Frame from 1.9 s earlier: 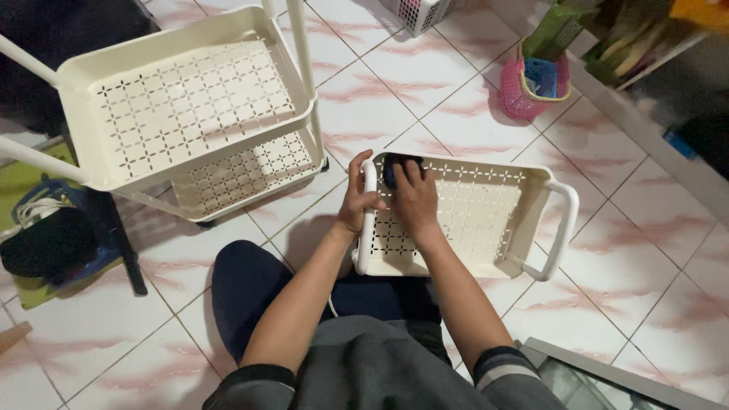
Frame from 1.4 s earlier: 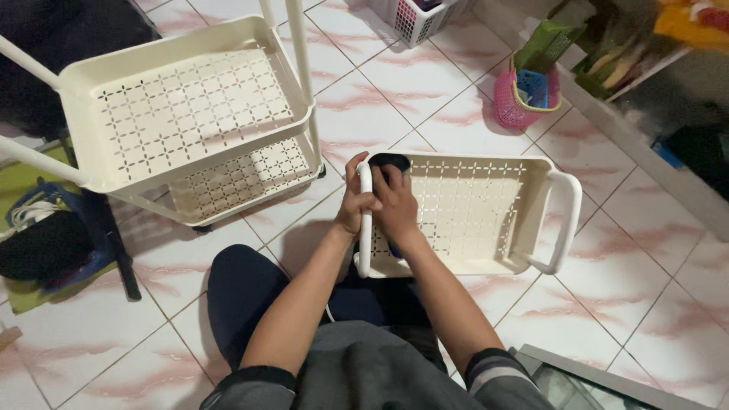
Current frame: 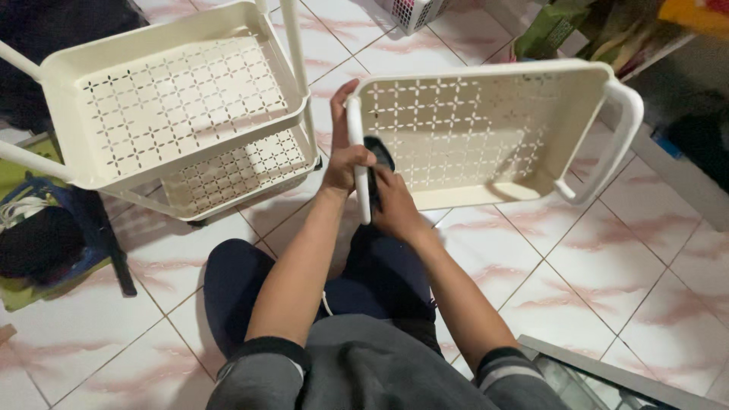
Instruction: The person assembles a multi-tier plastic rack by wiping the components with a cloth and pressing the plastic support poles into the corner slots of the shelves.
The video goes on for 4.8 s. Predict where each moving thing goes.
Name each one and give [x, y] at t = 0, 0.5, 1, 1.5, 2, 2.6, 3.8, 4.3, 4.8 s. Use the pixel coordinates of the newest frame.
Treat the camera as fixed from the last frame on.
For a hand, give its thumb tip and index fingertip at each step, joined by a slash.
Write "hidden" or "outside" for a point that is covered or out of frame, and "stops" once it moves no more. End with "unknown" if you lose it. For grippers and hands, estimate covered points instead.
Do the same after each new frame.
cream plastic shelf tray with two white handles: [476, 137] [458, 129] [455, 114] [447, 162] [429, 161] [442, 181] [423, 211] [432, 213] [428, 223]
blue and dark gray cloth: [378, 159] [487, 171] [415, 178] [427, 169] [450, 161] [385, 174] [426, 127] [435, 131] [460, 175]
left hand: [370, 161]/[355, 85] [377, 171]/[352, 85] [363, 164]/[339, 89] [373, 164]/[354, 109] [358, 171]/[343, 126] [375, 205]/[350, 177] [379, 187]/[379, 176] [387, 191]/[386, 172] [379, 200]/[381, 192]
right hand: [373, 206]/[366, 172] [475, 183]/[470, 170] [420, 208]/[414, 182] [419, 200]/[426, 161] [424, 194]/[437, 160] [388, 201]/[373, 178] [412, 156]/[417, 130] [424, 151]/[432, 122] [448, 179]/[458, 160]

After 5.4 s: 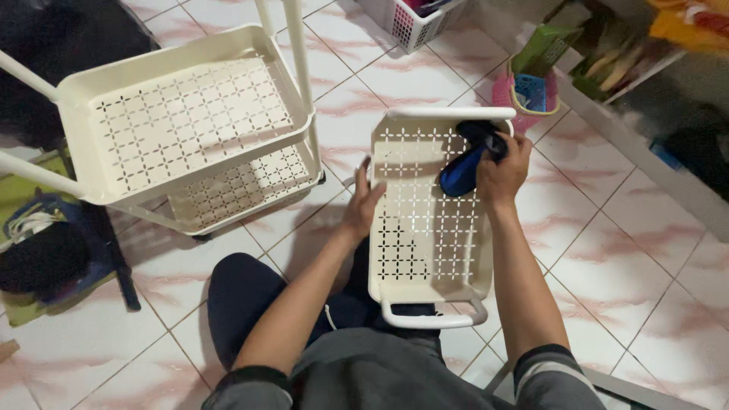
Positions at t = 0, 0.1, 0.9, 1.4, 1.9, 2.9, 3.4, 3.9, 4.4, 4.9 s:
cream plastic shelf tray with two white handles: [433, 211] [431, 207] [425, 197] [428, 197] [434, 189] [415, 199] [413, 196] [398, 190] [414, 198] [389, 203]
blue and dark gray cloth: [469, 157] [465, 154] [433, 161] [401, 172] [380, 171] [444, 153] [424, 147] [431, 206] [453, 118] [441, 224]
left hand: [383, 184]/[373, 157] [378, 145]/[364, 115] [378, 127]/[377, 119] [378, 125]/[381, 118] [349, 124]/[367, 121] [384, 128]/[372, 127] [382, 126]/[369, 125] [357, 127]/[345, 132] [362, 126]/[358, 132] [334, 136]/[334, 143]
right hand: [489, 149]/[496, 133] [484, 143]/[492, 123] [435, 141]/[438, 120] [418, 147]/[417, 122] [386, 150]/[382, 132] [438, 166]/[444, 135] [435, 117]/[450, 94] [435, 221]/[431, 195] [450, 116]/[475, 87] [447, 224]/[456, 221]

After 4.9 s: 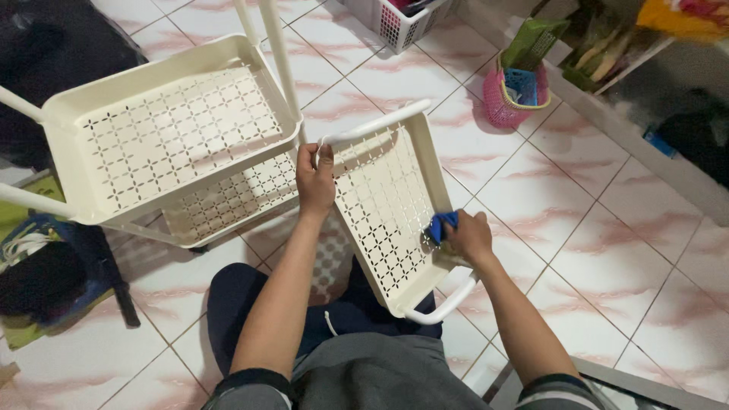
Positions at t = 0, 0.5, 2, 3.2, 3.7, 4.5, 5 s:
cream plastic shelf tray with two white handles: [385, 211] [408, 222] [398, 202] [441, 224] [437, 218] [437, 191] [430, 206]
blue and dark gray cloth: [440, 228] [412, 165] [411, 226] [420, 207] [412, 224] [462, 214] [461, 196]
left hand: [327, 146]/[328, 152] [340, 154]/[340, 162] [382, 176]/[348, 175] [372, 180]/[378, 213] [368, 183]/[380, 201] [360, 161]/[382, 166] [371, 193]/[378, 193]
right hand: [446, 227]/[455, 224] [421, 165]/[428, 151] [412, 235]/[416, 214] [412, 226]/[416, 201] [421, 231]/[426, 206] [437, 242]/[435, 221] [459, 193]/[457, 165]

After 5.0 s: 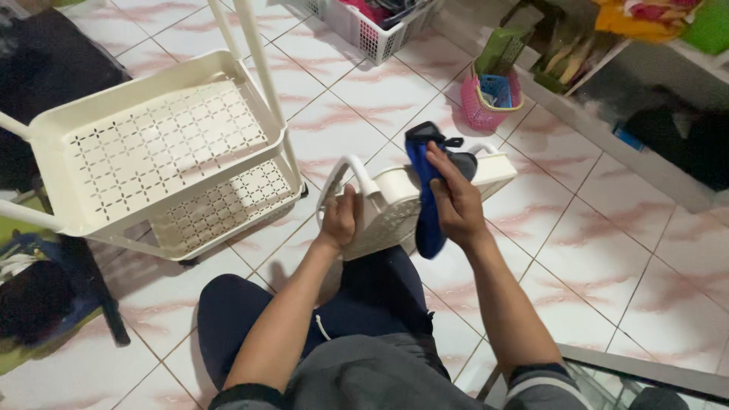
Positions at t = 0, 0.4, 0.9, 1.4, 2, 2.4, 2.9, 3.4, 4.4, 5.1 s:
cream plastic shelf tray with two white handles: [410, 199] [434, 220] [401, 229] [388, 224] [384, 226] [385, 214] [343, 230] [65, 145] outside outside
blue and dark gray cloth: [431, 182] [417, 257] [468, 255] [467, 235] [419, 283] stops
cream wheeled rack with two shelves and poles: [166, 166] [166, 166] [166, 166] [166, 166] [166, 166] [166, 166] [166, 166] [166, 166] [166, 166] [190, 160]
left hand: [352, 191]/[359, 190] [374, 188]/[378, 214] [348, 233]/[343, 239] [312, 235]/[312, 234] [302, 239]/[299, 232] [293, 216]/[304, 203] [243, 272]/[241, 217] outside outside outside
right hand: [433, 182]/[429, 155] [385, 194]/[395, 207] [454, 219]/[458, 231] [533, 210]/[510, 225] [493, 193]/[463, 208] [478, 201]/[465, 176] [480, 188]/[447, 182] [449, 83]/[348, 53] outside [114, 64]/[120, 1]

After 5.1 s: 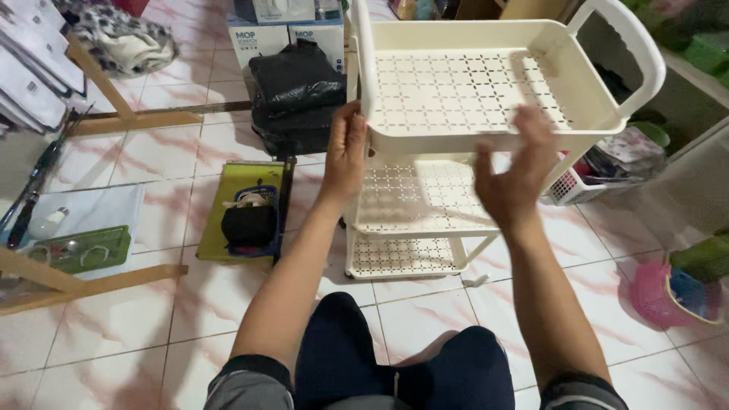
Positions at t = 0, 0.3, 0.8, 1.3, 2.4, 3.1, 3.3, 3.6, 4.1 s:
cream plastic shelf tray with two white handles: [478, 85] [503, 92] [502, 102] [500, 101] [518, 109] [527, 114] [525, 115] [525, 118] [531, 118]
cream wheeled rack with two shelves and poles: [421, 199] [439, 213] [442, 220] [432, 217] [451, 216] [472, 224] stops
left hand: [359, 120]/[366, 105] [397, 161]/[407, 132] [424, 175]/[421, 143] [382, 147]/[355, 121] [442, 124]/[437, 106] [489, 171]/[479, 159] [487, 172]/[479, 161] [487, 177]/[478, 166] [479, 171]/[472, 146]
right hand: [482, 142]/[516, 118] [422, 162]/[431, 157] [447, 181]/[459, 184] [464, 194]/[487, 195] [460, 212]/[468, 204] [453, 188]/[447, 192] [452, 188]/[447, 193] [440, 183]/[439, 190] [672, 178]/[656, 164]

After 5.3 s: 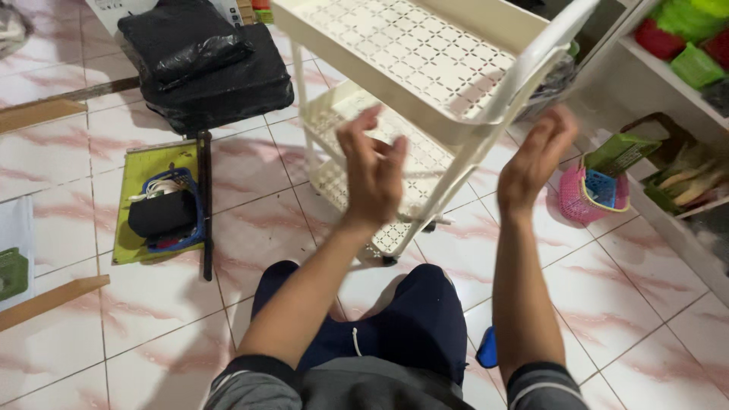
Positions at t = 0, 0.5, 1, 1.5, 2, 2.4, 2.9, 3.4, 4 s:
cream plastic shelf tray with two white handles: [416, 48] [407, 45] [450, 42] [442, 33] [439, 31] [442, 36] [437, 31] stops
cream wheeled rack with two shelves and poles: [393, 154] [381, 155] [392, 170] [385, 164] [386, 160] [385, 169] [384, 161] [383, 147] [371, 151]
left hand: [403, 140]/[380, 109] [244, 56]/[228, 31] [368, 117]/[349, 83] [373, 114]/[364, 98] [373, 114]/[367, 99] [381, 116]/[356, 70] [365, 96]/[380, 75] [370, 95]/[383, 79] [333, 76]/[290, 41]
right hand: [546, 121]/[551, 107] [505, 138]/[534, 107] [382, 125]/[399, 93] [387, 108]/[392, 76] [383, 105]/[403, 94] [385, 114]/[409, 107] [388, 113]/[408, 110] [380, 105]/[411, 116] [431, 112]/[453, 114]

